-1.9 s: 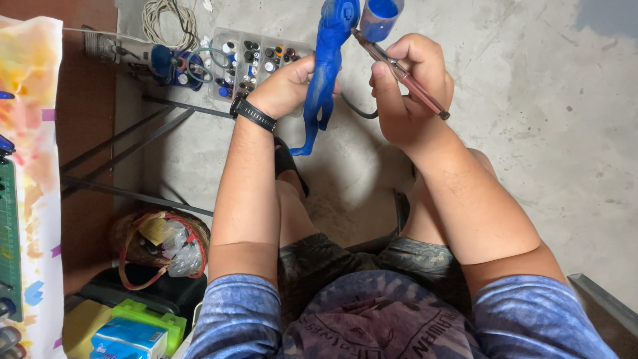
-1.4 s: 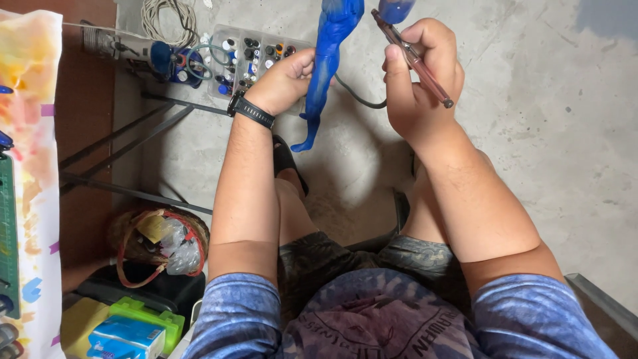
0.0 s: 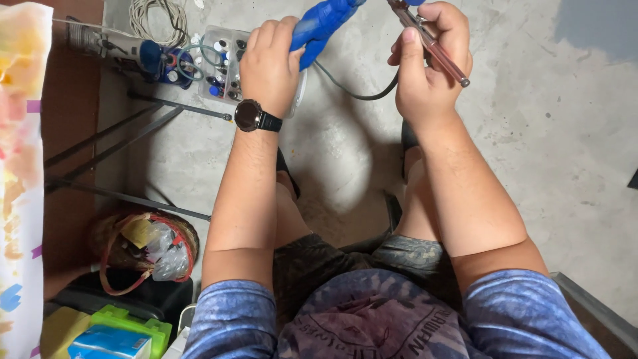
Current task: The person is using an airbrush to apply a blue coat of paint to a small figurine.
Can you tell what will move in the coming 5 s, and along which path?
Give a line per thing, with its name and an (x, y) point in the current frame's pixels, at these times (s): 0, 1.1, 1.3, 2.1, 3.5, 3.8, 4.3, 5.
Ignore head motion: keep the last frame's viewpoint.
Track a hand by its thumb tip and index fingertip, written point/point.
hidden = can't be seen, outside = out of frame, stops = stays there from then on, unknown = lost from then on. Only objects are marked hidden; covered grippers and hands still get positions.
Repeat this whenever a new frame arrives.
blue humanoid figurine: (324, 20) (304, 15) stops
airbrush with blue paint cup: (426, 38) (423, 42) (419, 45) (418, 43) (412, 40) (413, 38) (417, 38) (412, 35)
left hand: (298, 53)/(296, 24) (274, 44)/(283, 19) (271, 41)/(283, 18) (275, 45)/(284, 19) (277, 45)/(282, 19) (277, 44)/(282, 19) (280, 47)/(282, 20) (284, 53)/(284, 20)
right hand: (411, 31)/(423, 16) (410, 37)/(423, 29) (405, 39)/(419, 31) (403, 37)/(417, 28) (398, 38)/(409, 29) (401, 35)/(413, 25) (403, 31)/(415, 24) (399, 32)/(410, 15)

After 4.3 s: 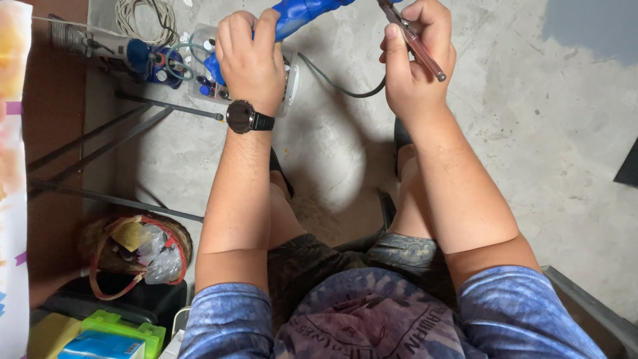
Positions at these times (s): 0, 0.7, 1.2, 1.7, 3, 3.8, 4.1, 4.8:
blue humanoid figurine: (293, 12) (296, 12) (300, 15) (301, 16) (284, 5) outside outside outside
airbrush with blue paint cup: (409, 35) (404, 31) (401, 32) (389, 38) (398, 36) (405, 33) (397, 40) (367, 57)
left hand: (270, 44)/(272, 16) (275, 50)/(274, 16) (282, 49)/(278, 21) (283, 50)/(278, 19) (267, 43)/(263, 11) (236, 25)/outside (251, 23)/outside (322, 42)/(317, 26)
right hand: (394, 28)/(407, 20) (391, 29)/(401, 11) (386, 27)/(398, 20) (375, 34)/(385, 26) (385, 34)/(398, 15) (393, 29)/(403, 14) (383, 35)/(393, 21) (355, 55)/(363, 37)

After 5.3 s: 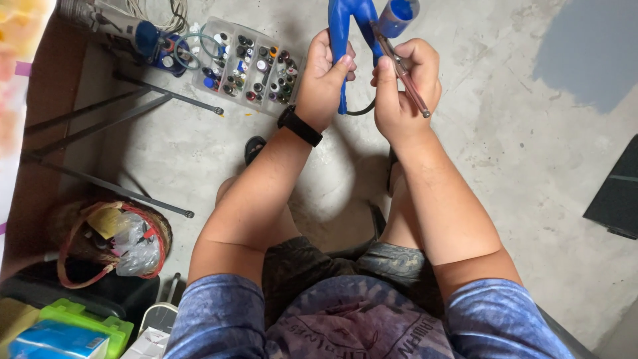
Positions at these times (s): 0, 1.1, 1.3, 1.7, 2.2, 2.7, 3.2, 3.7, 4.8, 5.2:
blue humanoid figurine: (351, 7) (353, 9) (352, 9) (354, 8) outside outside outside outside outside outside
airbrush with blue paint cup: (399, 67) (394, 67) (391, 67) (397, 66) (395, 81) (380, 71) (403, 46) (389, 50) (344, 116) (333, 124)
left hand: (348, 58)/(345, 34) (349, 60)/(345, 33) (349, 60)/(344, 33) (348, 61)/(345, 34) (302, 35)/(287, 8) (255, 24)/(232, 5) (159, 74)/(127, 57) outside outside outside
right hand: (386, 61)/(402, 52) (383, 63)/(396, 54) (379, 63)/(393, 55) (384, 60)/(398, 52) (385, 74)/(373, 69) (370, 73)/(358, 67) (393, 48)/(387, 34) (379, 55)/(372, 45) (333, 123)/(326, 110) (322, 136)/(317, 122)

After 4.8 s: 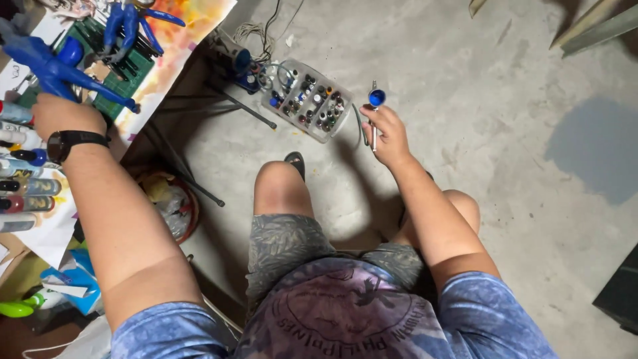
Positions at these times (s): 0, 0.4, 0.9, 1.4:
blue humanoid figurine: (52, 68) (52, 71) (116, 58) (116, 58)
airbrush with blue paint cup: (374, 118) (364, 123) (420, 100) (417, 113)
left hand: (84, 99)/(56, 102) (71, 100)/(46, 95) (168, 143)/(165, 155) outside
right hand: (365, 122)/(362, 110) (354, 130)/(352, 119) (410, 104)/(411, 107) (407, 116)/(410, 119)

